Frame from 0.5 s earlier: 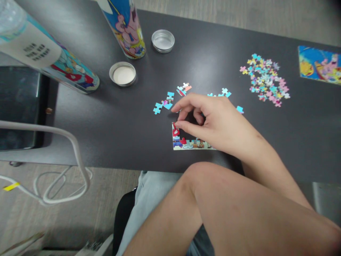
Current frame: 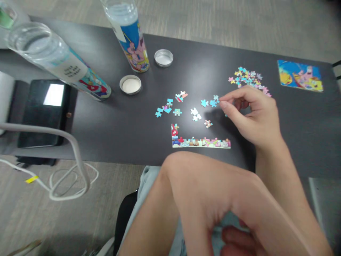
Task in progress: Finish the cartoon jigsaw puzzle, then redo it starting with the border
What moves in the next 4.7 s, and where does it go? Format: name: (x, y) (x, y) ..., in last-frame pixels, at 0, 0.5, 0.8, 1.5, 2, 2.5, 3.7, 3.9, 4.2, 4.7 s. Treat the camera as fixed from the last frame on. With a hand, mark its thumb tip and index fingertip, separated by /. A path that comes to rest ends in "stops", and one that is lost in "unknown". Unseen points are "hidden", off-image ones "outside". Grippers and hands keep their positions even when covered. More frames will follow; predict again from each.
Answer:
red and teal striped puzzle piece: (179, 98) (179, 98) (178, 96) (184, 95) (174, 113) (175, 122) (174, 122) (174, 122) (174, 122) (179, 121)
left hand: outside/(230, 255) (180, 102)/(173, 94) (176, 103)/(173, 98) (194, 97)/(188, 92) (179, 114)/(177, 106) (180, 122)/(175, 113) (174, 114)/(163, 104) (173, 113)/(162, 103) (173, 111)/(160, 103) (178, 120)/(169, 98)
right hand: (219, 106)/(220, 108) (230, 97)/(230, 97) (228, 97)/(231, 97) (211, 114)/(207, 116) (187, 120)/(185, 110) (213, 112)/(209, 105) (208, 133)/(208, 117) (223, 135)/(223, 113) (229, 137)/(227, 114) (236, 138)/(231, 111)

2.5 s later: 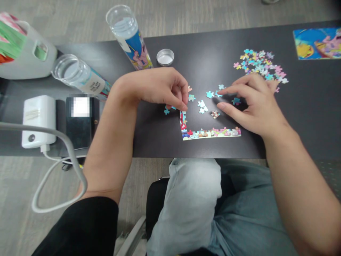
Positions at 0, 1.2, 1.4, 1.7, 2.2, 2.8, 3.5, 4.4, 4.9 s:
teal and magenta puzzle pieces: (174, 103) (174, 103) (174, 103) (174, 103) (174, 103) (174, 103) (178, 85) (178, 78) (176, 78)
teal puzzle piece: (167, 110) (167, 110) (167, 110) (167, 110) (167, 110) (167, 110) hidden (175, 84) (174, 84)
left hand: (187, 116)/(182, 108) (181, 109)/(170, 101) (180, 108)/(168, 100) (180, 106)/(167, 100) (185, 114)/(175, 95) (186, 102)/(175, 91) (180, 94)/(172, 86) (188, 85)/(175, 76) (183, 84)/(175, 72)
right hand: (220, 102)/(215, 95) (216, 123)/(215, 107) (231, 123)/(230, 101) (237, 124)/(235, 101) (244, 124)/(240, 97) (237, 110)/(236, 97) (225, 107)/(223, 99) (217, 111)/(214, 109) (241, 95)/(238, 93)

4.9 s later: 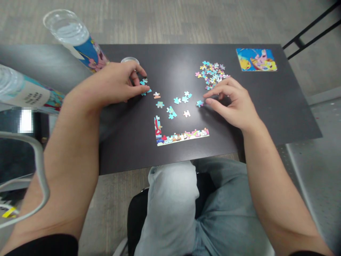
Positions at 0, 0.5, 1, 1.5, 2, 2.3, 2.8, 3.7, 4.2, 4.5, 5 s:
orange and white puzzle piece: (157, 95) (157, 95) (157, 95) (174, 94) (186, 94) (201, 105) (204, 126) stops
pink and white puzzle piece: (186, 114) (186, 114) (186, 114) (186, 114) (186, 114) (186, 114) (186, 114) (187, 113) (194, 115) (202, 111) (201, 109)
left hand: (152, 93)/(144, 81) (151, 87)/(142, 82) (160, 99)/(155, 95) (178, 99)/(174, 90) (196, 100)/(179, 93) (185, 87)/(170, 81) (156, 80)/(152, 78) (155, 78)/(150, 76) (154, 79)/(151, 77) (156, 79)/(150, 79) (149, 77)/(146, 77)
right hand: (203, 102)/(202, 100) (197, 106)/(193, 105) (197, 105)/(192, 102) (187, 105)/(187, 99) (179, 98)/(190, 100) (198, 108)/(203, 109) (205, 126)/(206, 125) (189, 117)/(186, 113) (191, 120)/(195, 114) (200, 116)/(204, 110) (199, 113)/(202, 107)

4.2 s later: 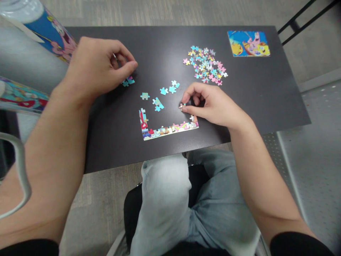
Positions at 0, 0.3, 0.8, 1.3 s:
pink and white puzzle piece: (182, 107) (190, 102) (190, 100) (188, 100)
left hand: (136, 68)/(133, 66) (138, 68)/(133, 68) (130, 66)/(128, 66) (126, 76)/(123, 70)
right hand: (179, 112)/(183, 106) (188, 108)/(193, 101) (188, 105)/(191, 98) (188, 97)/(191, 93)

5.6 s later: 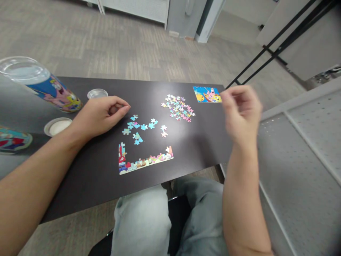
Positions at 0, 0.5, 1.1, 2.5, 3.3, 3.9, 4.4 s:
right hand: (214, 95)/(215, 96) (197, 115)/(195, 115) (189, 112)/(185, 109) (188, 113)/(189, 110) (185, 103)/(183, 99) (180, 101)/(179, 99) (178, 102)/(179, 101)

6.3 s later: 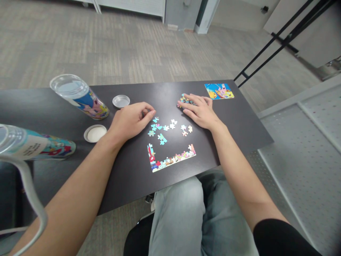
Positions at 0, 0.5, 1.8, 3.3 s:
pale multicolored puzzle piece: (190, 129) (190, 127) (195, 135) (190, 141)
right hand: (183, 110)/(176, 104) (188, 128)/(187, 122) (196, 139)/(194, 133) (188, 136)/(189, 132)

